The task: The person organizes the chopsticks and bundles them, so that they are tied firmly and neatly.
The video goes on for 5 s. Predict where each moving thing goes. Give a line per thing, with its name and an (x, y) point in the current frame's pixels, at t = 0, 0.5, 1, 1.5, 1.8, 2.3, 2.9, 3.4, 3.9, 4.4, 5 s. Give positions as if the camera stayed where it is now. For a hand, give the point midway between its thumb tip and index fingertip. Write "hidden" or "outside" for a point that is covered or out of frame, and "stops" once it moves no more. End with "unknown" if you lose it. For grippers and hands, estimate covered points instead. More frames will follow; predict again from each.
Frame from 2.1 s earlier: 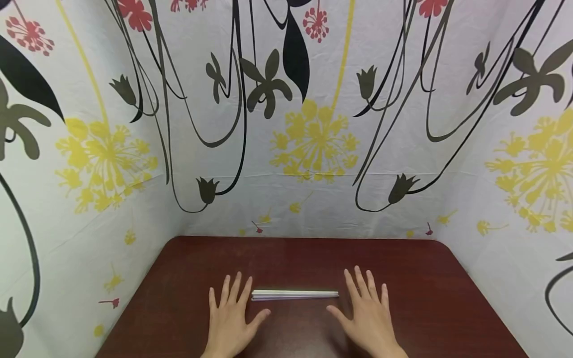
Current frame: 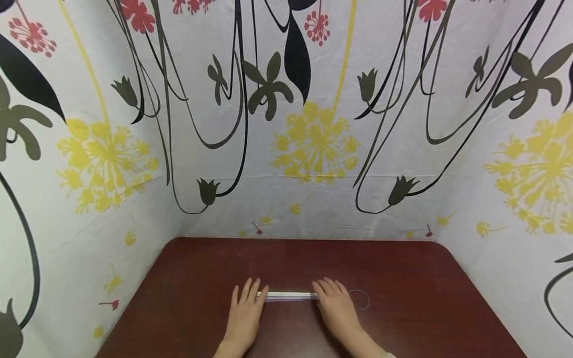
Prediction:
left hand: (266, 301) (270, 297) (272, 295) (272, 299) (272, 301) (272, 302) (271, 305) (268, 305) (267, 295) (265, 289) (266, 287)
right hand: (321, 294) (322, 294) (320, 295) (320, 297) (320, 298) (317, 298) (318, 299) (321, 298) (320, 285) (324, 277) (325, 277)

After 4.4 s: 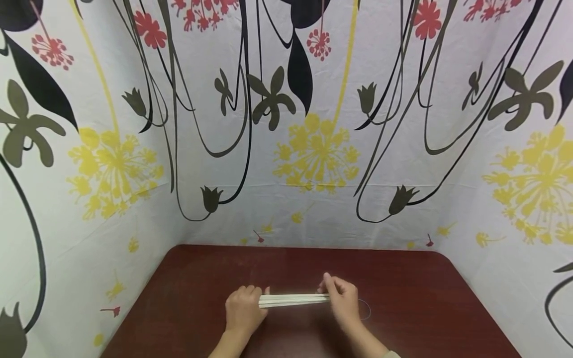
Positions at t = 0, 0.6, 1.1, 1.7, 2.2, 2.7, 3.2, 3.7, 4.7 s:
bunch of white chopsticks: (287, 299) (289, 298) (294, 300) (294, 300) (293, 296) (286, 298) (287, 298) (280, 302) (276, 288)
blue rubber band: (362, 309) (362, 309) (362, 309) (362, 309) (362, 309) (362, 309) (360, 309) (359, 310) (319, 284)
left hand: (266, 295) (268, 293) (276, 297) (272, 296) (268, 294) (266, 295) (261, 292) (252, 293) (252, 285)
right hand: (325, 284) (326, 283) (328, 282) (340, 268) (355, 260) (335, 273) (346, 264) (371, 308) (330, 286)

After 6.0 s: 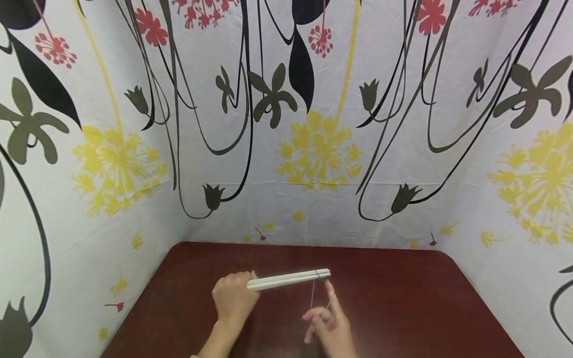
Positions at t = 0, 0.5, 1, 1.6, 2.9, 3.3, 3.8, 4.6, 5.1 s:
bunch of white chopsticks: (278, 280) (283, 289) (280, 288) (276, 278) (281, 297) (283, 293) (282, 294) (285, 298) (292, 301)
blue rubber band: (318, 292) (327, 293) (320, 291) (312, 286) (328, 305) (325, 292) (323, 291) (323, 297) (321, 301)
left hand: (253, 283) (257, 285) (255, 284) (254, 285) (249, 284) (252, 287) (253, 287) (256, 290) (262, 293)
right hand: (324, 298) (334, 285) (322, 294) (309, 317) (341, 297) (324, 298) (339, 300) (329, 300) (325, 302)

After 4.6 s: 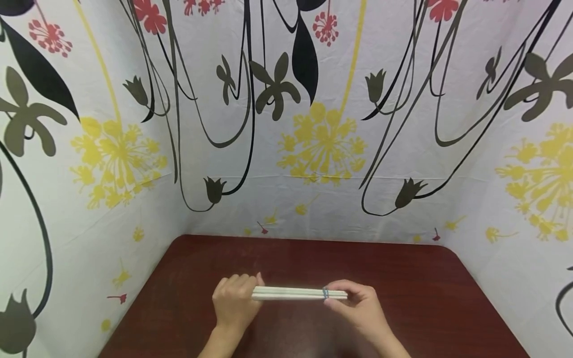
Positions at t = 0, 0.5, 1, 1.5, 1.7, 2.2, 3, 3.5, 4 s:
bunch of white chopsticks: (287, 293) (294, 297) (298, 295) (292, 292) (291, 291) (300, 303) (302, 306) (307, 303) (298, 299)
blue rubber band: (326, 293) (324, 297) (323, 295) (314, 292) (312, 292) (316, 305) (309, 306) (303, 302) (299, 299)
left hand: (258, 286) (264, 288) (266, 287) (263, 284) (261, 284) (272, 291) (276, 293) (277, 288) (270, 286)
right hand: (331, 296) (328, 298) (326, 298) (331, 293) (332, 296) (313, 308) (311, 313) (304, 307) (317, 304)

